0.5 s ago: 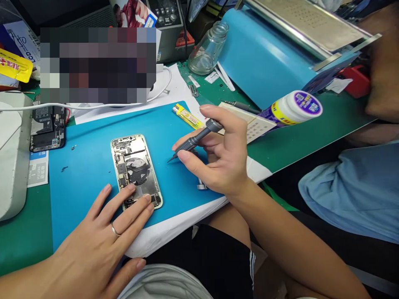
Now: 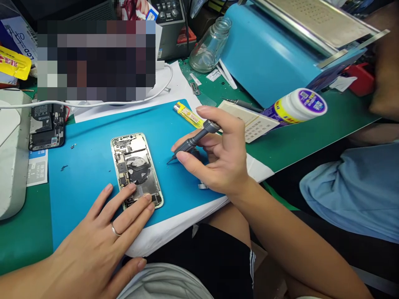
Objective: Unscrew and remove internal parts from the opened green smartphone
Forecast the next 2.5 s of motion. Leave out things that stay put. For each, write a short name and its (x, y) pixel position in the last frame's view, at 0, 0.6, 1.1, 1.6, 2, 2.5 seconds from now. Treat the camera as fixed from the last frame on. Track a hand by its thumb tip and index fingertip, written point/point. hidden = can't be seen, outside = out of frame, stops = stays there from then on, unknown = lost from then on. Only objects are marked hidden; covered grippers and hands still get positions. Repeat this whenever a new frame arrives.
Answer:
dark gray precision screwdriver: (193, 141) (198, 138) (216, 192) (190, 229) (178, 230) (178, 235)
left hand: (139, 248)/(158, 207) (142, 250)/(157, 208) (135, 242)/(145, 203) (134, 238)/(144, 221) (137, 241)/(145, 230) (137, 240)/(142, 237)
right hand: (178, 157)/(199, 113) (181, 153)/(211, 106) unknown

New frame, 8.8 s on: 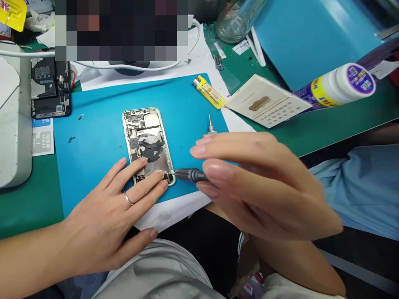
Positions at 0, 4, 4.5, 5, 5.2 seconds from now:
dark gray precision screwdriver: (195, 174) hidden (222, 139) (219, 168) (217, 182)
left hand: (152, 224)/(169, 183) (152, 222)/(161, 183) (148, 218)/(159, 183) (145, 208)/(154, 189) (146, 207)/(152, 193)

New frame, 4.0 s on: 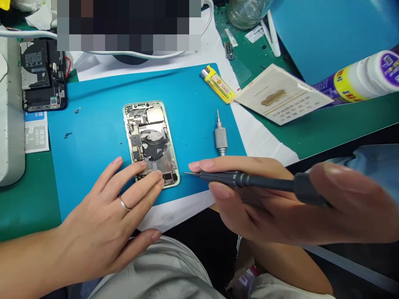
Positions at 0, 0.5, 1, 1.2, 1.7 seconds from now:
dark gray precision screwdriver: hidden (242, 137) (240, 172) (239, 190) (218, 197)
left hand: (154, 224)/(165, 183) (150, 220)/(163, 183) (147, 211)/(158, 190) (148, 210)/(155, 195) (148, 204)/(155, 206)

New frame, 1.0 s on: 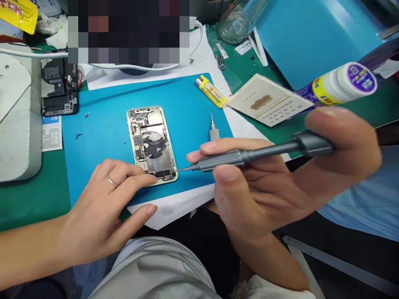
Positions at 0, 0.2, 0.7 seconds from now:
dark gray precision screwdriver: (220, 158) (218, 171) (203, 178)
left hand: (148, 201)/(157, 183) (149, 200)/(155, 187) (149, 195)/(155, 197)

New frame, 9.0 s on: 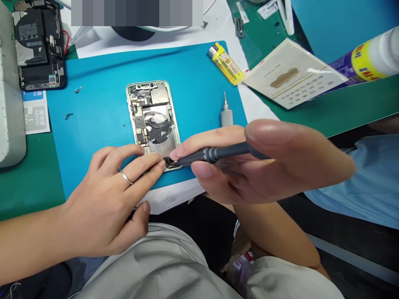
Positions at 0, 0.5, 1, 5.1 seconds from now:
dark gray precision screwdriver: hidden hidden (251, 140) (199, 169)
left hand: (144, 200)/(165, 169) (148, 201)/(169, 166) (161, 209)/(171, 165) (162, 214)/(164, 160)

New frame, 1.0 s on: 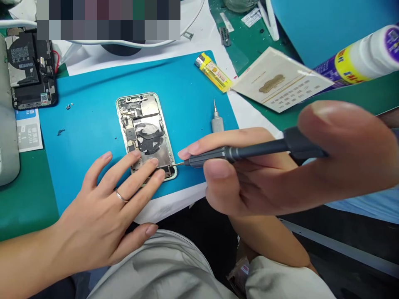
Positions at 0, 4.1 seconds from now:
dark gray precision screwdriver: (238, 154) (186, 186)
left hand: (156, 223)/(165, 177) (157, 228)/(157, 172)
right hand: (195, 157)/(174, 146) (172, 198)/(149, 189)

